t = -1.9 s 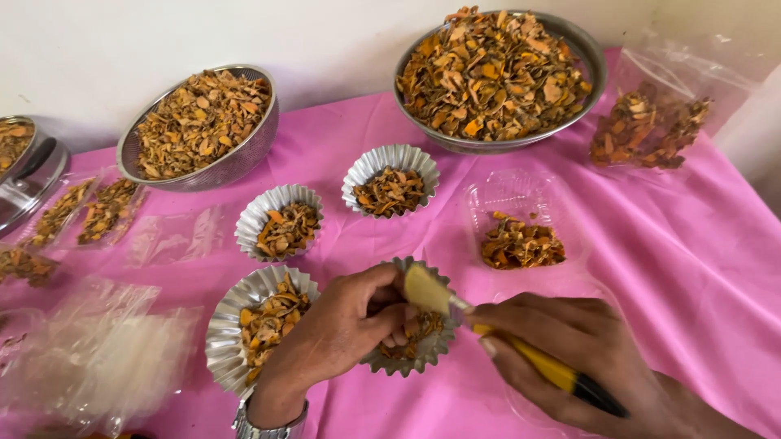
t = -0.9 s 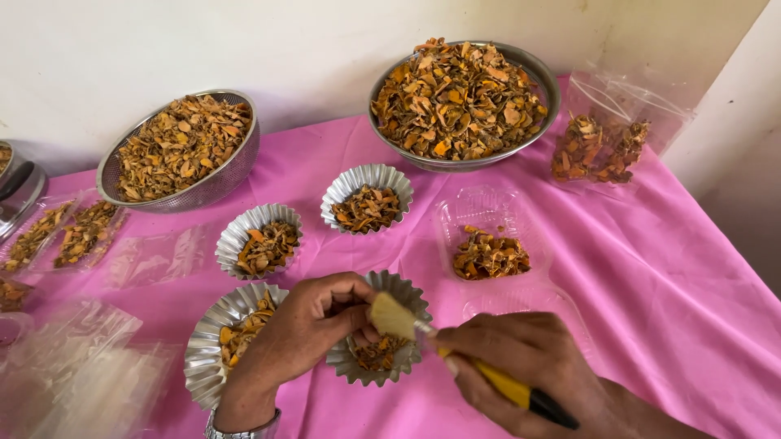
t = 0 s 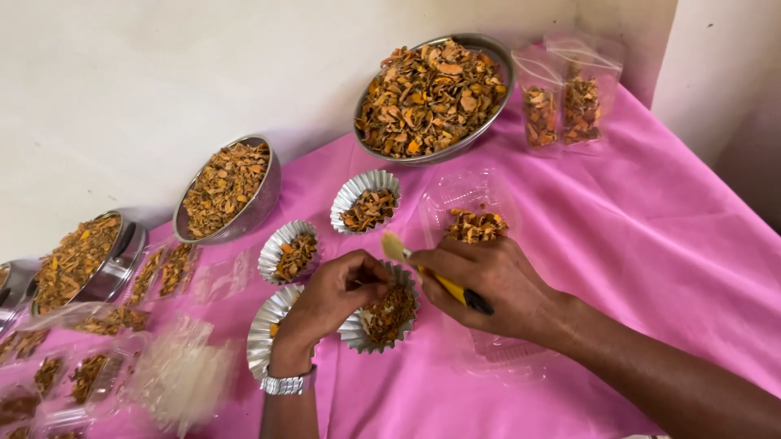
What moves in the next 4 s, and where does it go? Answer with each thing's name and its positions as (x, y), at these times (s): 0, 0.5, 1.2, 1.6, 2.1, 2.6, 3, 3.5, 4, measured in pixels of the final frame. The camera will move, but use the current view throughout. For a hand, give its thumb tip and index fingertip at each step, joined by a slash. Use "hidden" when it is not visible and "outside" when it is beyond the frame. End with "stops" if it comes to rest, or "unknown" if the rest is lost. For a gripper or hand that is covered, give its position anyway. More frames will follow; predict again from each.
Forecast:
yellow paintbrush with black tip: (439, 276) (437, 290) (470, 211) (479, 205) (469, 218) (461, 230) (445, 258) (422, 305) (425, 308)
left hand: (388, 292)/(390, 279) (381, 286)/(382, 272) (417, 253)/(424, 243) (417, 240)/(435, 232) (389, 326)/(395, 305) (377, 304)/(377, 314) (381, 291)/(380, 297) (373, 292)/(382, 280) (376, 286)/(384, 280)
right hand: (424, 276)/(412, 264) (423, 290)/(409, 280) (456, 209)/(444, 199) (467, 201)/(456, 189) (459, 214)/(448, 201) (449, 227)/(439, 215) (429, 260)/(420, 245) (411, 309)/(396, 291) (412, 309)/(397, 296)

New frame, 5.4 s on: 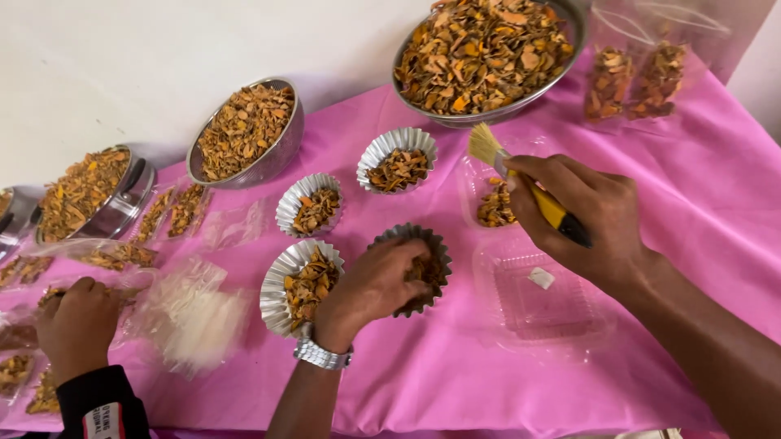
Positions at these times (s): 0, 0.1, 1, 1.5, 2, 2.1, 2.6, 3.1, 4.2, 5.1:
yellow paintbrush with black tip: (532, 189) (525, 196) (489, 259) (481, 278) (477, 273) (480, 275) (543, 180) (551, 181) (496, 253) (480, 268)
left hand: (434, 291)/(426, 278) (425, 281)/(431, 264) (410, 252)/(420, 244) (407, 245)/(420, 233) (411, 249)/(421, 235) (411, 247)/(422, 232) (472, 208)/(484, 217) (438, 225)/(446, 225) (417, 251)/(416, 254) (413, 239)/(413, 246)
right hand: (519, 181)/(511, 161) (510, 189)/(503, 171) (473, 265)/(457, 236) (463, 275)/(448, 260) (460, 272)/(447, 255) (464, 271)/(449, 258) (528, 171)/(520, 157) (533, 170)/(525, 160) (472, 248)/(466, 230) (465, 264)/(448, 248)

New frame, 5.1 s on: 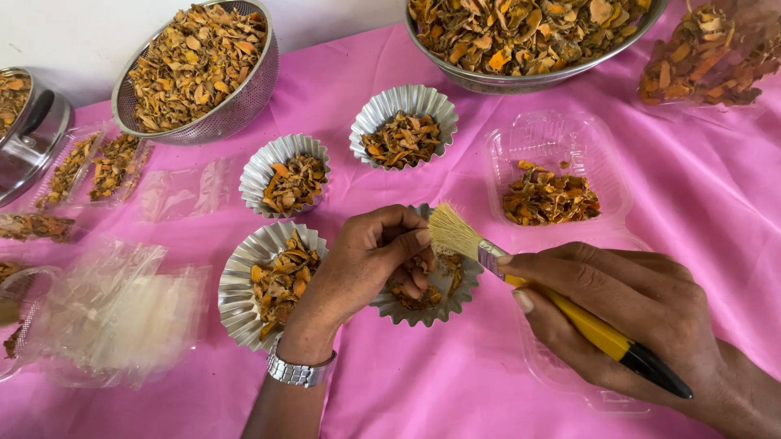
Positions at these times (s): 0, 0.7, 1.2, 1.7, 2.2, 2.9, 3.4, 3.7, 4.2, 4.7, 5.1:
yellow paintbrush with black tip: (559, 302) (540, 319) (531, 311) (614, 235) (671, 159) (677, 173) (654, 188) (622, 208) (589, 237) (581, 259) (571, 263)
left hand: (431, 235)/(429, 243) (424, 229)/(434, 233) (429, 233)/(437, 233) (429, 237)/(436, 236) (512, 173)/(525, 169) (434, 298)/(445, 261) (433, 268)/(434, 267) (415, 274)/(425, 261) (400, 273)/(418, 263) (402, 257)/(412, 267) (412, 280)/(428, 271)
right hand: (531, 292)/(509, 268) (511, 306)/(494, 282) (508, 302)/(496, 284) (589, 225)/(581, 204) (645, 152)/(659, 127) (637, 164)/(652, 135) (629, 172)/(627, 157) (591, 200)/(587, 172) (559, 225)/(553, 202) (548, 241)/(548, 227) (537, 246)/(539, 229)

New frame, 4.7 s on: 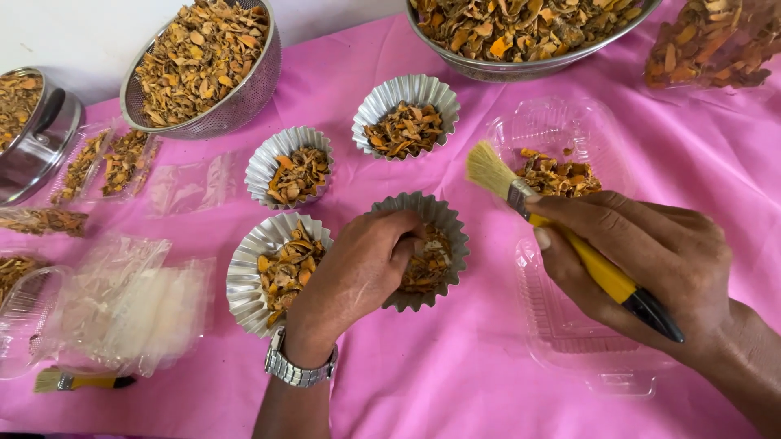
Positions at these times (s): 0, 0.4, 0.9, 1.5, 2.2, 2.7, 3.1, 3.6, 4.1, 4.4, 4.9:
yellow paintbrush with black tip: (575, 244) (566, 248) (558, 268) (558, 277) (537, 287) (591, 233) (679, 147) (692, 135) (707, 131) (702, 134) (651, 181)
left hand: (401, 247)/(412, 257) (412, 270)/(428, 260) (408, 242)/(416, 251) (428, 223)/(428, 219) (426, 224)/(435, 218) (418, 228)/(424, 217) (510, 180)/(520, 173) (571, 205)/(550, 184) (562, 142)/(550, 155) (514, 143)/(508, 145) (380, 252)/(393, 244)
right hand: (543, 227)/(542, 213) (532, 232)/(533, 214) (524, 263)/(515, 236) (529, 281)/(514, 243) (510, 289)/(488, 258) (556, 219)/(554, 198) (651, 136)/(656, 114) (661, 126)/(678, 101) (674, 122)/(697, 96) (670, 131)/(687, 93) (621, 164)/(620, 142)

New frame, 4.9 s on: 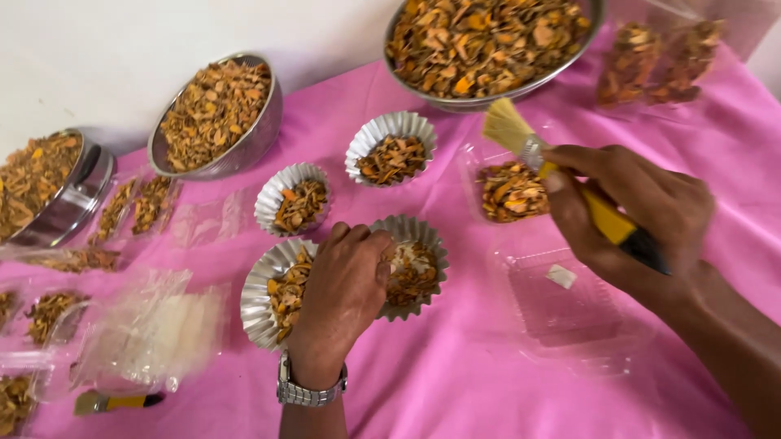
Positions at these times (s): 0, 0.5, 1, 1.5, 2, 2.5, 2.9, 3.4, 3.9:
yellow paintbrush with black tip: (578, 191) (548, 222) (538, 226) (531, 237) (534, 252) (326, 197) (300, 199) (281, 204) (308, 199)
left hand: (375, 267)/(387, 260) (383, 240)/(373, 232) (355, 239)/(372, 216) (374, 238)/(389, 235) (486, 272)/(482, 205) (335, 202)/(331, 192) (304, 193)/(308, 199) (286, 197)/(300, 215) (315, 193)/(322, 209)
right hand: (553, 179)/(551, 161) (525, 209)/(521, 188) (515, 213)/(508, 194) (511, 224)/(504, 210) (507, 244)/(528, 222) (420, 274)/(411, 266) (413, 287)/(408, 281) (428, 270)/(420, 266) (453, 269)/(446, 276)

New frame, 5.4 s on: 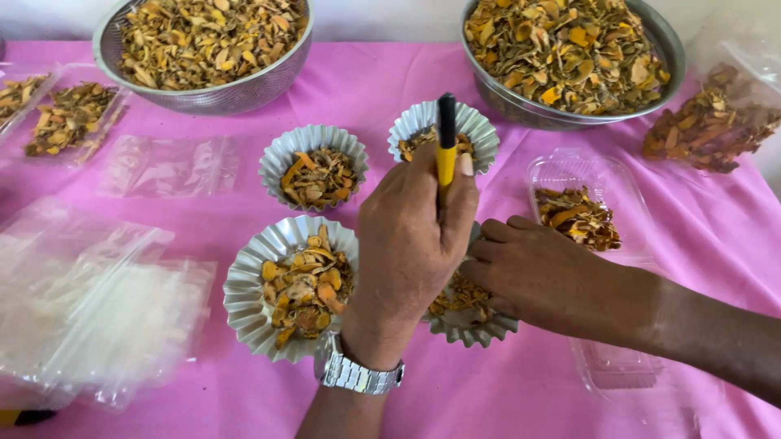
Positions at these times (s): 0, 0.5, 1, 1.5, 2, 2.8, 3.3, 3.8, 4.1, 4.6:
yellow paintbrush with black tip: (445, 173) (446, 169) (423, 163) (417, 176) (438, 177) (432, 171) (422, 172) (444, 173) (421, 168) (414, 169)
small dried turmeric piece: hidden hidden hidden (488, 267) (513, 214) (506, 225) (506, 218) (516, 196) (531, 196) hidden
left hand: (471, 167)/(460, 183) (468, 170)/(457, 183) (452, 160)/(458, 168) (431, 146)/(459, 172) (447, 156)/(477, 162) (459, 158)/(475, 169) (429, 150)/(461, 160) (467, 158)/(486, 161) (444, 153)/(465, 162) (440, 156)/(463, 166)
right hand: (493, 303)/(470, 277) (482, 277)/(457, 267) (496, 270)/(464, 266) (501, 264)/(491, 260) (528, 226)/(505, 210) (522, 229)/(531, 226) (512, 220)/(501, 221) (524, 195)/(514, 199) (543, 195)/(536, 193) (571, 190)/(575, 203)

